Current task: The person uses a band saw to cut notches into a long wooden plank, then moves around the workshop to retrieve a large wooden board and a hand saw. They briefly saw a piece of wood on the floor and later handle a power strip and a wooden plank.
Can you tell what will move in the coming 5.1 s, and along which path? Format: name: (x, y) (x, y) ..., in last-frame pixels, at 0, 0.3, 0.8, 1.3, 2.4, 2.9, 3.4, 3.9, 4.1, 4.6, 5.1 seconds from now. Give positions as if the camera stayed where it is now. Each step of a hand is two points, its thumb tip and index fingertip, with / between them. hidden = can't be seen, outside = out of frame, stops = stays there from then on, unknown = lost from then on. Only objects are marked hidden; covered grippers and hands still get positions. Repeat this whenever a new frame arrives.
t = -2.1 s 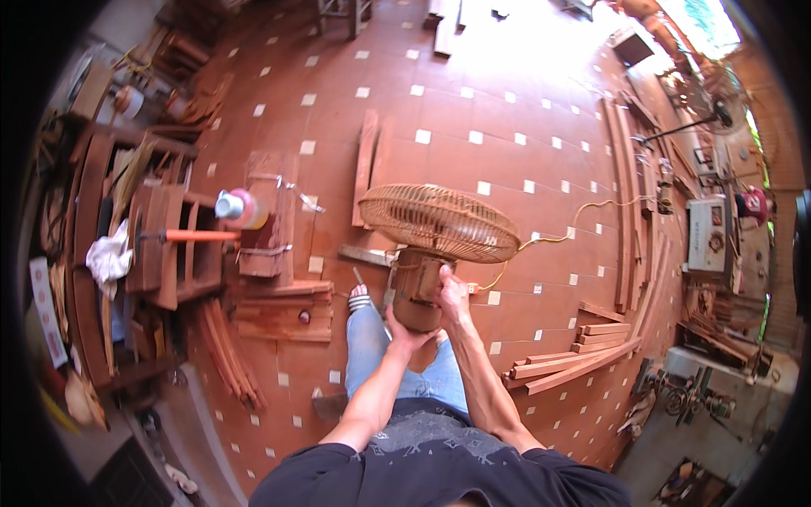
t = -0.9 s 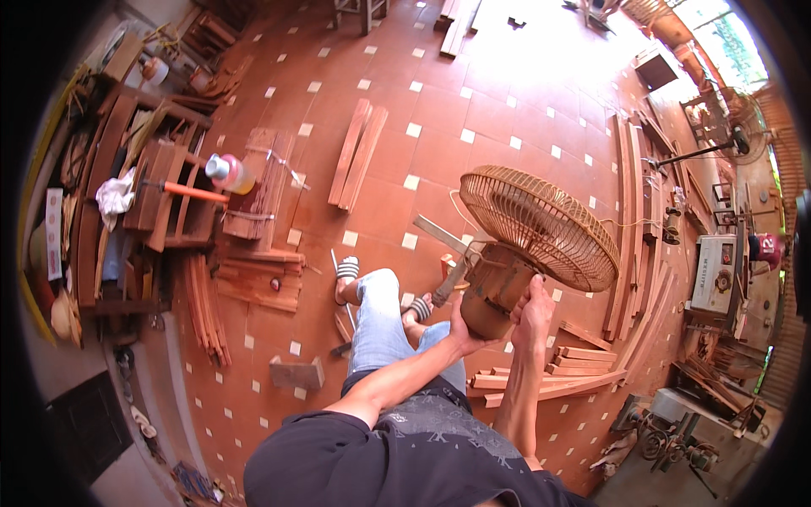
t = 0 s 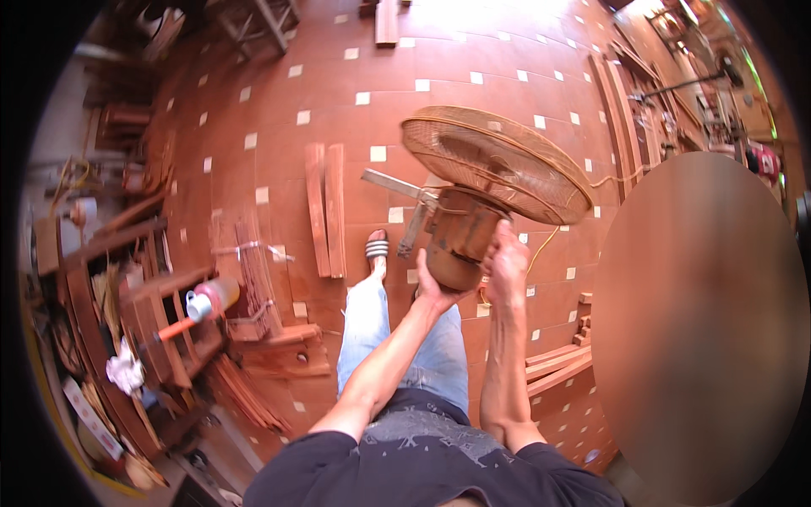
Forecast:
brown pedestal fan: (475, 203) (430, 171) (428, 161) (420, 157) stops
orange power strip with yellow cord: (483, 292) (483, 292) (483, 292) (483, 292) (480, 267) (480, 266) (478, 269) (480, 269) (480, 267) (443, 263) (411, 254)
left hand: (418, 251)/(457, 248) (387, 222)/(417, 218) (385, 206)/(413, 203) (366, 240)/(394, 247) (427, 312)/(423, 311) (435, 299)/(429, 294) (432, 305)/(427, 300) (429, 306)/(422, 301) (426, 308)/(420, 303) (416, 310)/(411, 304) (409, 312)/(402, 305)
right hand: (504, 221)/(500, 249) (440, 174)/(429, 201) (429, 156)/(419, 175) (495, 293)/(497, 294) (486, 267)/(489, 267) (484, 274)/(487, 271) (484, 286)/(486, 284) (480, 283)/(482, 284) (480, 281)/(482, 282) (445, 276)/(446, 280) (428, 283)/(432, 285)

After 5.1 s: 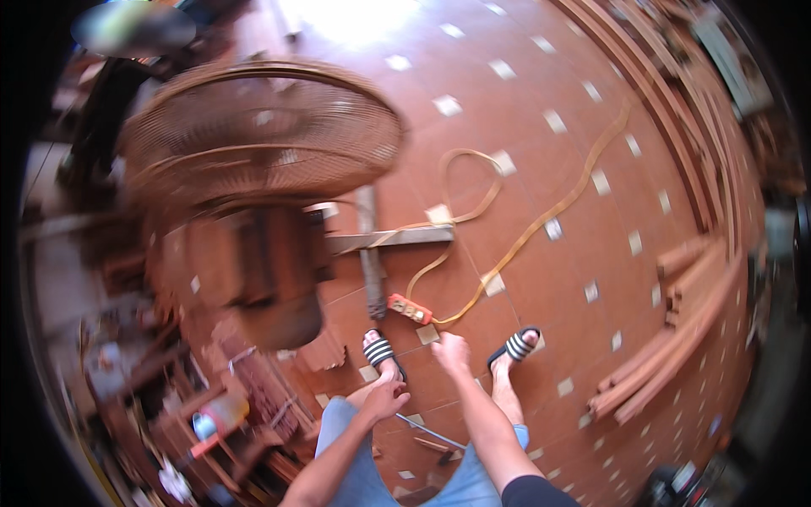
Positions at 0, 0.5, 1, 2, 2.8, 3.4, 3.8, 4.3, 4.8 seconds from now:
bundle of short reddish wooden planks: (322, 347) (322, 347) (322, 347) (322, 347) (313, 290) (297, 290) (283, 332) (337, 438) (551, 453)
left hand: (407, 396)/(402, 386) (325, 362)/(300, 347) (402, 497)/(402, 498) (280, 413)/(303, 423) (312, 335)/(327, 332) (321, 371)/(339, 361) (292, 377)/(314, 367) (315, 436)/(344, 433) (529, 452)/(527, 445)
right hand: (434, 345)/(443, 343) (564, 369)/(570, 368) (550, 375)/(555, 372) (332, 373)/(351, 377) (332, 311)/(335, 317) (317, 316)/(316, 323) (289, 345)/(290, 353) (354, 438)/(340, 435) (578, 462)/(526, 455)

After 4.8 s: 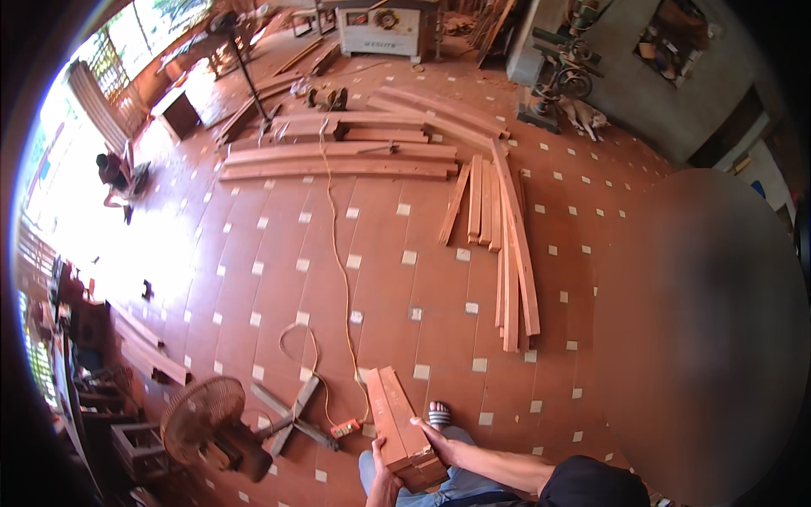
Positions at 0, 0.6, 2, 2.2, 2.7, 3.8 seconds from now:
bundle of short reddish wooden planks: (402, 427) (419, 182) (391, 64) (376, 78) (385, 115) (384, 121)
left hand: (381, 437)/(401, 433) (405, 182)/(423, 203) (398, 72)/(402, 82) (390, 81)/(388, 94) (414, 118)/(416, 131) (400, 117)/(400, 131)
right hand: (413, 419)/(401, 438) (439, 183)/(404, 197) (406, 59)/(404, 76) (393, 69)/(393, 86) (412, 104)/(410, 119) (421, 114)/(427, 122)

